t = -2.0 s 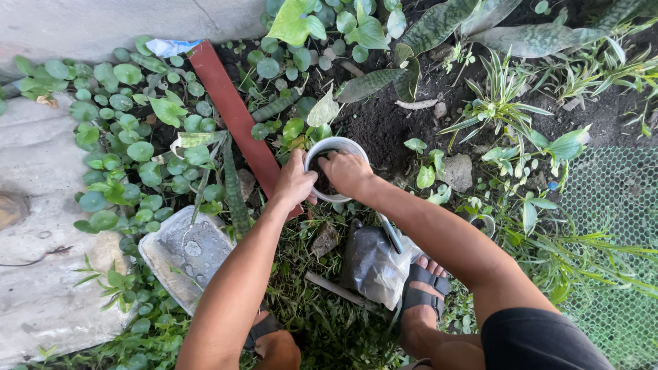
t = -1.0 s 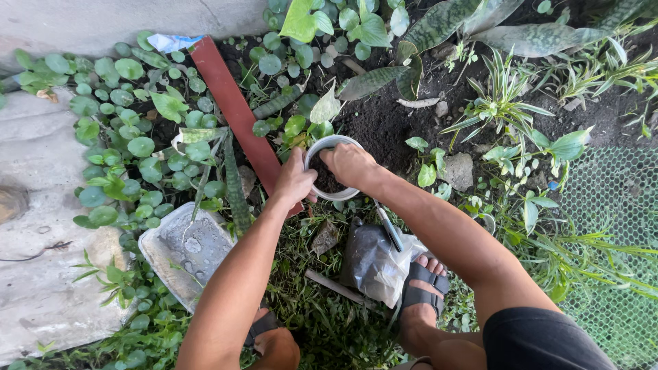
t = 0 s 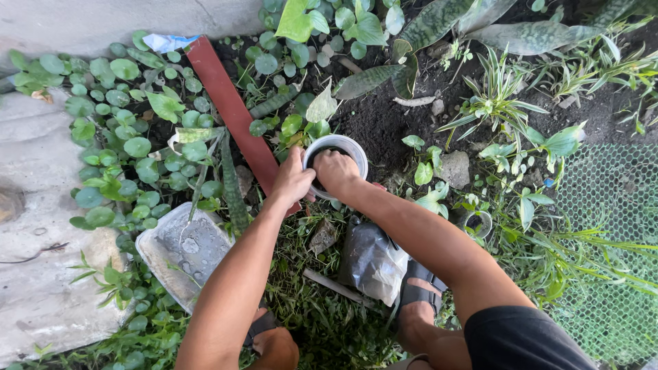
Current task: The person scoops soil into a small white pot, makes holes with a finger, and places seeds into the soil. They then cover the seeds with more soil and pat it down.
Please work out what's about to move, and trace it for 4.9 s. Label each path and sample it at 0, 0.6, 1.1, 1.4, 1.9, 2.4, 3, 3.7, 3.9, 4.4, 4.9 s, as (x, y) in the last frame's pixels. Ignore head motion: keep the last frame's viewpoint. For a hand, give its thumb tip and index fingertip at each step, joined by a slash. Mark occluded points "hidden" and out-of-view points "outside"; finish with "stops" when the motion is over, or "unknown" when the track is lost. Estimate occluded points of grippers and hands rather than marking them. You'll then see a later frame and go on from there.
small white plastic pot: (335, 168) (335, 172) (330, 172) (327, 168) (335, 178) (333, 181) (329, 180) stops
right hand: (326, 172)/(325, 161) (320, 175)/(317, 168) (326, 165)/(330, 161) (372, 109)/(371, 105) (371, 143)/(384, 123) (371, 134)/(399, 118) (376, 131)/(403, 116) (363, 114)/(377, 91) (362, 118)/(375, 93) (358, 125)/(365, 108) (379, 129)/(399, 113)

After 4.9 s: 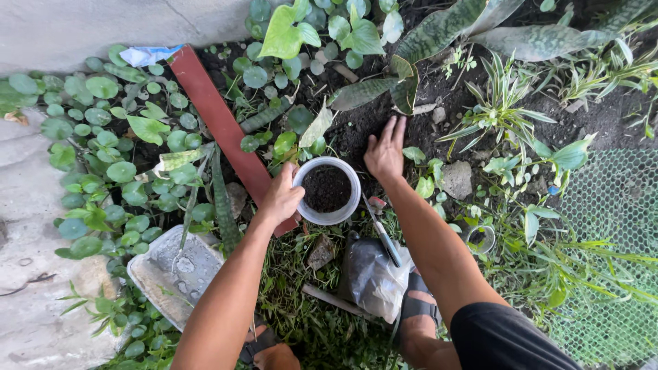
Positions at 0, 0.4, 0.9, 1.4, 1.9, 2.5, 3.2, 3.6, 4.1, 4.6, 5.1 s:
right hand: (375, 138)/(396, 121) (377, 146)/(396, 131) (342, 141)/(365, 116) (361, 135)/(371, 138) (341, 144)/(338, 149) (321, 188)/(323, 167) (316, 207)/(315, 191) (323, 194)/(315, 184) (327, 191)/(320, 183) (327, 196)/(317, 177) (324, 180)/(322, 179)

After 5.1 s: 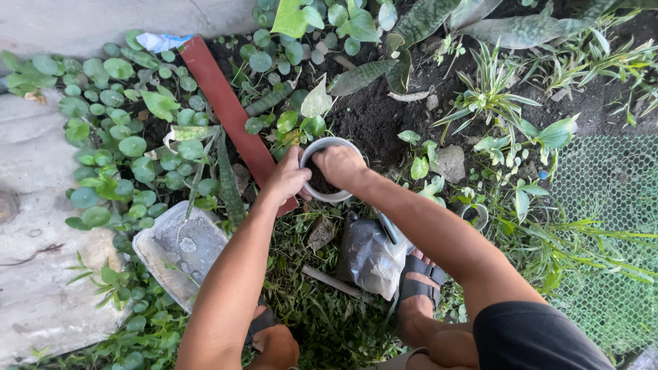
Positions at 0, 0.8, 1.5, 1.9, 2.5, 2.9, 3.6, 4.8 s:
right hand: (325, 163)/(323, 162) (327, 179)/(317, 165) (333, 181)/(333, 172) (324, 179)/(328, 167) (332, 169)/(331, 166) (336, 161)/(330, 152) (331, 176)/(332, 174) (336, 158)/(326, 151)

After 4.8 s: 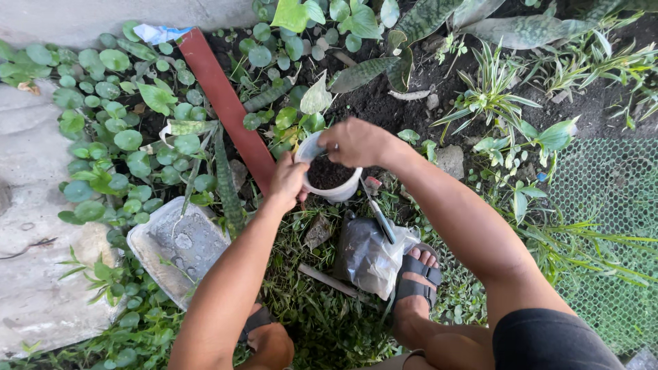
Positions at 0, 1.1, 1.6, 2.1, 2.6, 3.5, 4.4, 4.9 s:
small white plastic pot: (329, 166) (325, 166) (323, 166) (321, 160) (323, 159) (322, 155) (329, 157) (329, 158)
left hand: (304, 162)/(302, 154) (305, 151)/(295, 154) (303, 151)/(293, 155) (300, 144)/(292, 150) (303, 143)/(295, 150) (301, 140)/(292, 146) (309, 138)/(300, 146) (307, 138)/(299, 146)
right hand: (334, 156)/(324, 149) (372, 129)/(362, 120) (353, 138)/(390, 119) (340, 113)/(378, 93) (329, 111)/(359, 88) (347, 110)/(359, 112) (319, 143)/(316, 138) (322, 152)/(325, 148)

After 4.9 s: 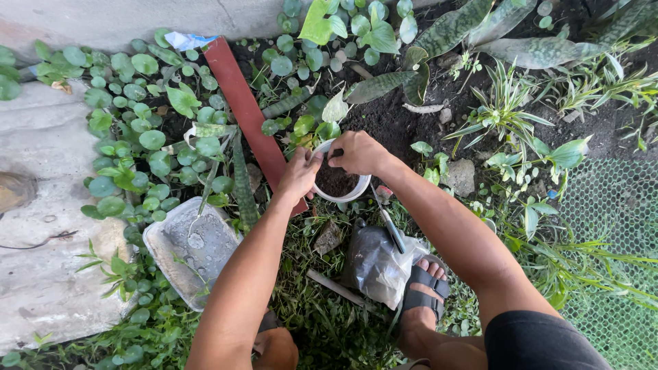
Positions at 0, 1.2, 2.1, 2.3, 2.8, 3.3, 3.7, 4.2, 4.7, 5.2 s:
right hand: (335, 165)/(337, 162) (333, 171)/(345, 173) (376, 111)/(373, 106) (378, 149)/(391, 126) (361, 146)/(384, 122) (394, 135)/(417, 121) (363, 149)/(378, 130) (384, 145)/(389, 143) (345, 154)/(342, 148) (342, 160)/(341, 157)

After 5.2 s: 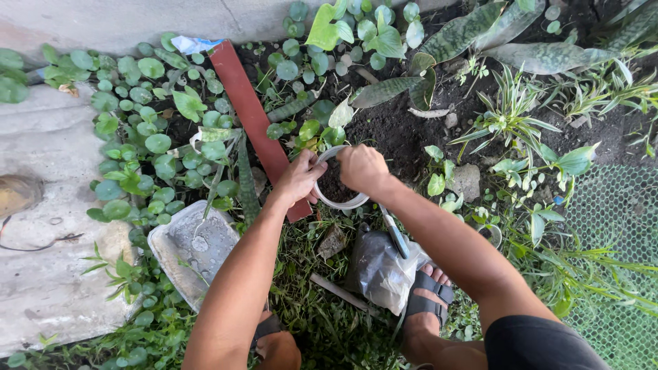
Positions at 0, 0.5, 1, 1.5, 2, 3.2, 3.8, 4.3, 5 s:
small white plastic pot: (341, 178) (340, 175) (340, 175) (345, 179) (341, 180) (355, 206) (426, 247) (439, 296) (366, 274)
left hand: (326, 163)/(317, 163) (323, 161)/(315, 162) (314, 172)/(316, 150) (319, 174)/(325, 154) (317, 177)/(323, 155) (332, 191)/(342, 167) (405, 223)/(425, 202) (412, 277)/(437, 249) (343, 259)/(363, 232)
right hand: (343, 166)/(342, 163) (335, 171)/(341, 168) (354, 162)/(349, 161) (342, 199)/(327, 180) (343, 179)/(345, 175) (388, 167)/(389, 165) (508, 223)/(498, 213) (452, 317)/(441, 281) (418, 281)/(430, 277)

